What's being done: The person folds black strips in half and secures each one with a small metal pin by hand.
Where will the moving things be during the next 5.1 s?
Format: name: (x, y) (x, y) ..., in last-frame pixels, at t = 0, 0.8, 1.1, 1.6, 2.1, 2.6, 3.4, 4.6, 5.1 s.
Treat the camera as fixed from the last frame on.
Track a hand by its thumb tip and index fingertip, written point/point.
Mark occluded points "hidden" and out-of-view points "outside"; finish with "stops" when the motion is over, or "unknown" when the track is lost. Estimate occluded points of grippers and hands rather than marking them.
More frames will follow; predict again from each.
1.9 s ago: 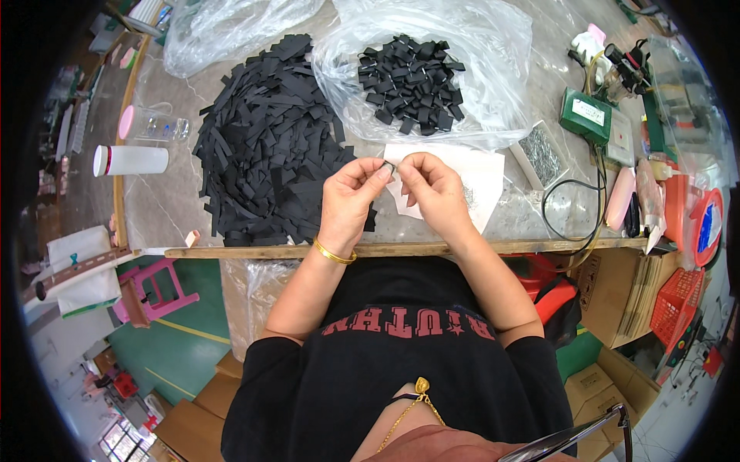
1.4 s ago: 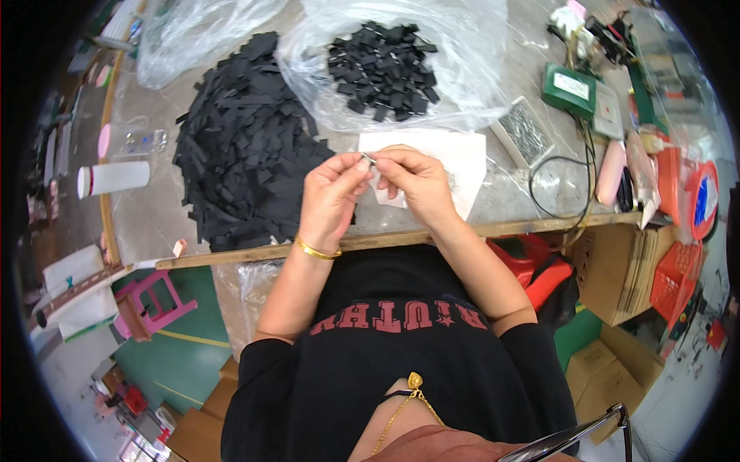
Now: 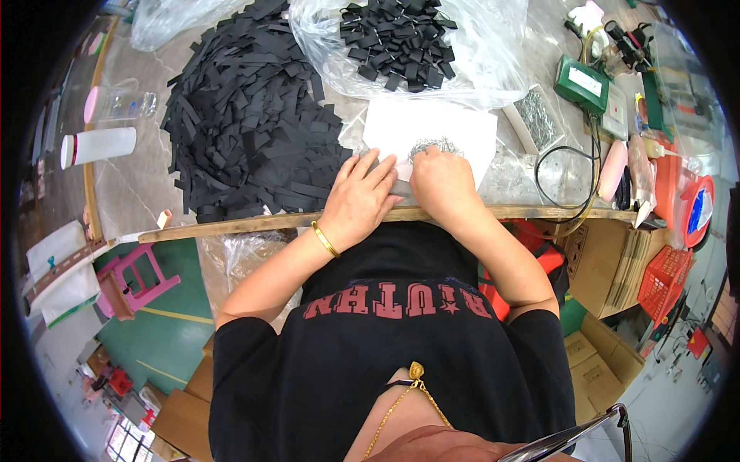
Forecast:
small metal pin: hidden (430, 144) (428, 137) (429, 132) (417, 137) (415, 134) hidden (365, 112) (376, 105)
black fabric strip: hidden hidden hidden hidden hidden hidden (347, 118) (364, 127) (365, 106)
left hand: (393, 198)/(395, 172) (424, 155)/(424, 148) (423, 136)/(424, 134) (415, 132)/(415, 131) (412, 137)/(410, 138) (324, 124)/(333, 112) (342, 110)/(346, 107) (356, 121)/(360, 118) (357, 109)/(361, 101)
right hand: (419, 174)/(425, 171) (437, 146)/(434, 149) (434, 147)/(434, 148) (444, 140)/(442, 135) (423, 143)/(423, 135) (422, 136)/(423, 132) (362, 144)/(362, 138) (380, 114)/(376, 110) (386, 101)/(385, 98)

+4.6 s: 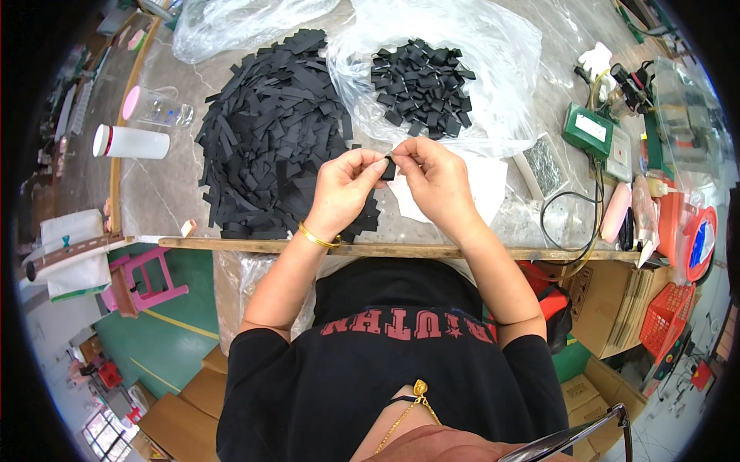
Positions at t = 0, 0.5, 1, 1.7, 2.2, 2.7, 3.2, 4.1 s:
small metal pin: (390, 155) (399, 150) (395, 160) (398, 159) (398, 161) (396, 162) (399, 163) (400, 168)
black fabric strip: (387, 169) (390, 150) (391, 155) hidden hidden (393, 160) (394, 161) (397, 168)
left hand: (381, 162)/(384, 160) (382, 151)/(387, 144) (384, 157)/(386, 149) unknown

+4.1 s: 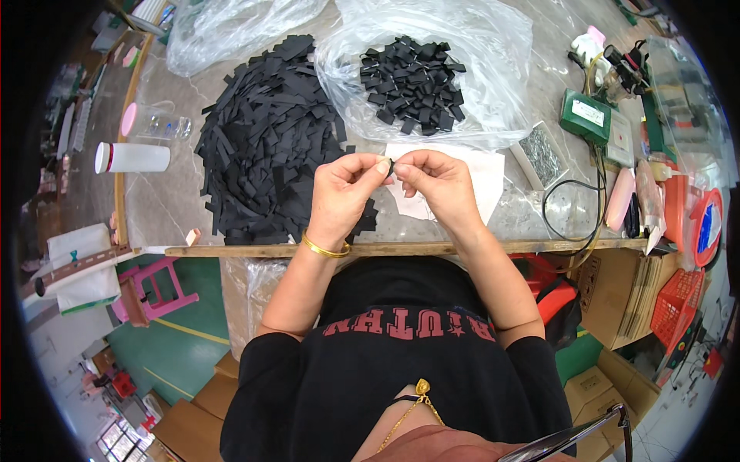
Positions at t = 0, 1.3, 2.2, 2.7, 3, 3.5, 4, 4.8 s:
small metal pin: (393, 166) (397, 159) (406, 166) (411, 165) hidden hidden hidden hidden
black fabric strip: (390, 166) (393, 159) (401, 161) (405, 162) hidden hidden hidden hidden
left hand: (384, 165)/(390, 162) (386, 163)/(387, 154) (395, 169)/(400, 159) (401, 170)/(406, 162) (408, 118)/(409, 112) (353, 243)/(352, 228) (273, 450)/outside (433, 191)/(434, 180)
right hand: (400, 168)/(396, 165) (404, 160)/(399, 163) (415, 169)/(406, 160) (419, 168)/(411, 163) (459, 145)/(452, 137) (444, 180)/(445, 179) (432, 183)/(437, 180) (446, 172)/(444, 171)

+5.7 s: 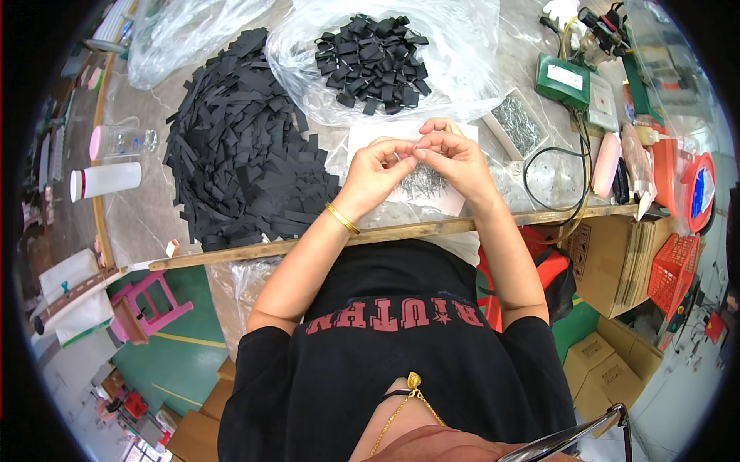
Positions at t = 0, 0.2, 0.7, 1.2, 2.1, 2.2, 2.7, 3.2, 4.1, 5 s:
black fabric strip: (301, 120) (301, 120) (301, 120) (301, 120) (303, 119) (312, 130) (348, 156) (356, 156) (362, 169) (356, 145)
small metal pin: (414, 151) (414, 148) (424, 143) (419, 148) (363, 157) hidden hidden hidden (361, 153) (362, 151)
left hand: (414, 163)/(415, 151) (412, 160)/(414, 158) (413, 160)/(409, 153) (413, 162)/(418, 150) (303, 133)/(303, 135) (307, 147)/(307, 142) (338, 152)/(343, 140) (344, 158)/(351, 147) (353, 163)/(359, 156) (352, 149)/(354, 139)
right hand: (420, 154)/(420, 147) (421, 152)/(420, 146) (430, 141)/(430, 141) (423, 147)/(424, 142) (372, 162)/(371, 156) (366, 168)/(359, 162) (358, 177)/(355, 172) (367, 170)/(365, 165) (372, 156)/(370, 151) (368, 154)/(369, 150)

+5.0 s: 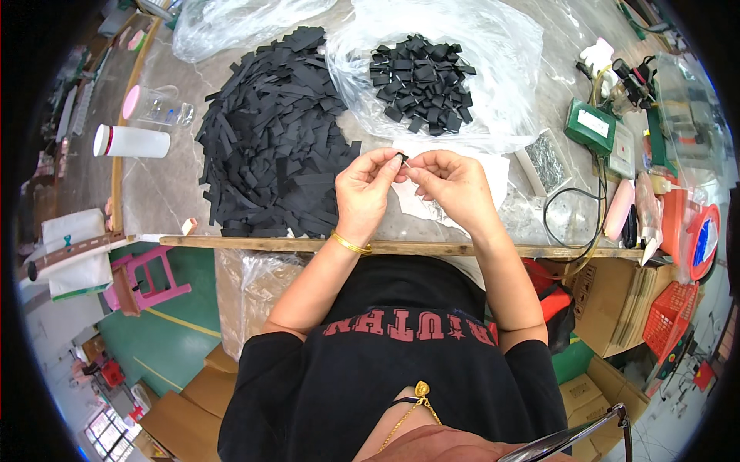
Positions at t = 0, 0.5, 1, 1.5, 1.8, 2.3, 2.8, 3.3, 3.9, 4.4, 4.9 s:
black fabric strip: (401, 158) (400, 160) (402, 163) (408, 168) (407, 167) (406, 169) (404, 172) (401, 177) (403, 169) stops
left hand: (396, 161)/(399, 152) (396, 163)/(398, 154) (396, 165)/(400, 155) (401, 169)/(404, 162) (401, 168)/(404, 161) (399, 170)/(404, 167) (397, 171)/(402, 166) (395, 171)/(402, 171) (394, 170)/(396, 163) stops

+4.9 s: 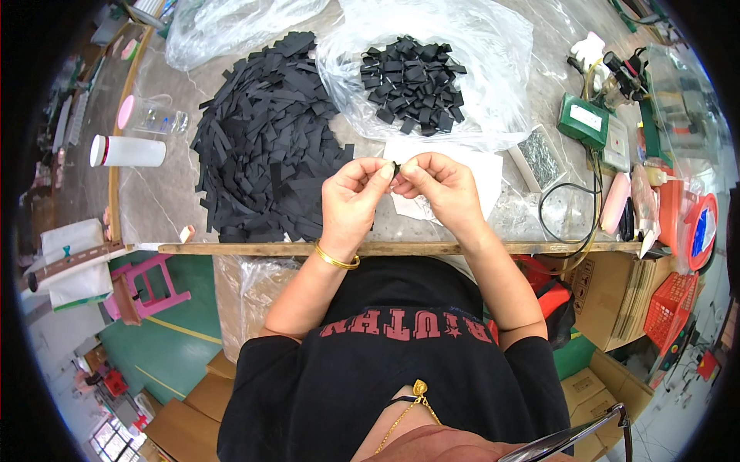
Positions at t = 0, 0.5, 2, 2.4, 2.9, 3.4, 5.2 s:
black fabric strip: (395, 169) (387, 161) (398, 169) (400, 170) (398, 168) (423, 146) hidden
small metal pin: (399, 167) (395, 163) (405, 171) (406, 173) (399, 173) (425, 148) hidden
left hand: (387, 170)/(391, 164) (386, 172)/(384, 155) (391, 175)/(397, 169) (394, 176)/(400, 170) (391, 170)/(393, 165) (414, 145)/(416, 141) (423, 190)/(425, 188)
right hand: (407, 167)/(402, 171) (411, 162)/(405, 169) (414, 174)/(405, 166) (414, 173)/(405, 168) (409, 169)/(403, 175) (441, 150)/(429, 156) (429, 175)/(425, 174)

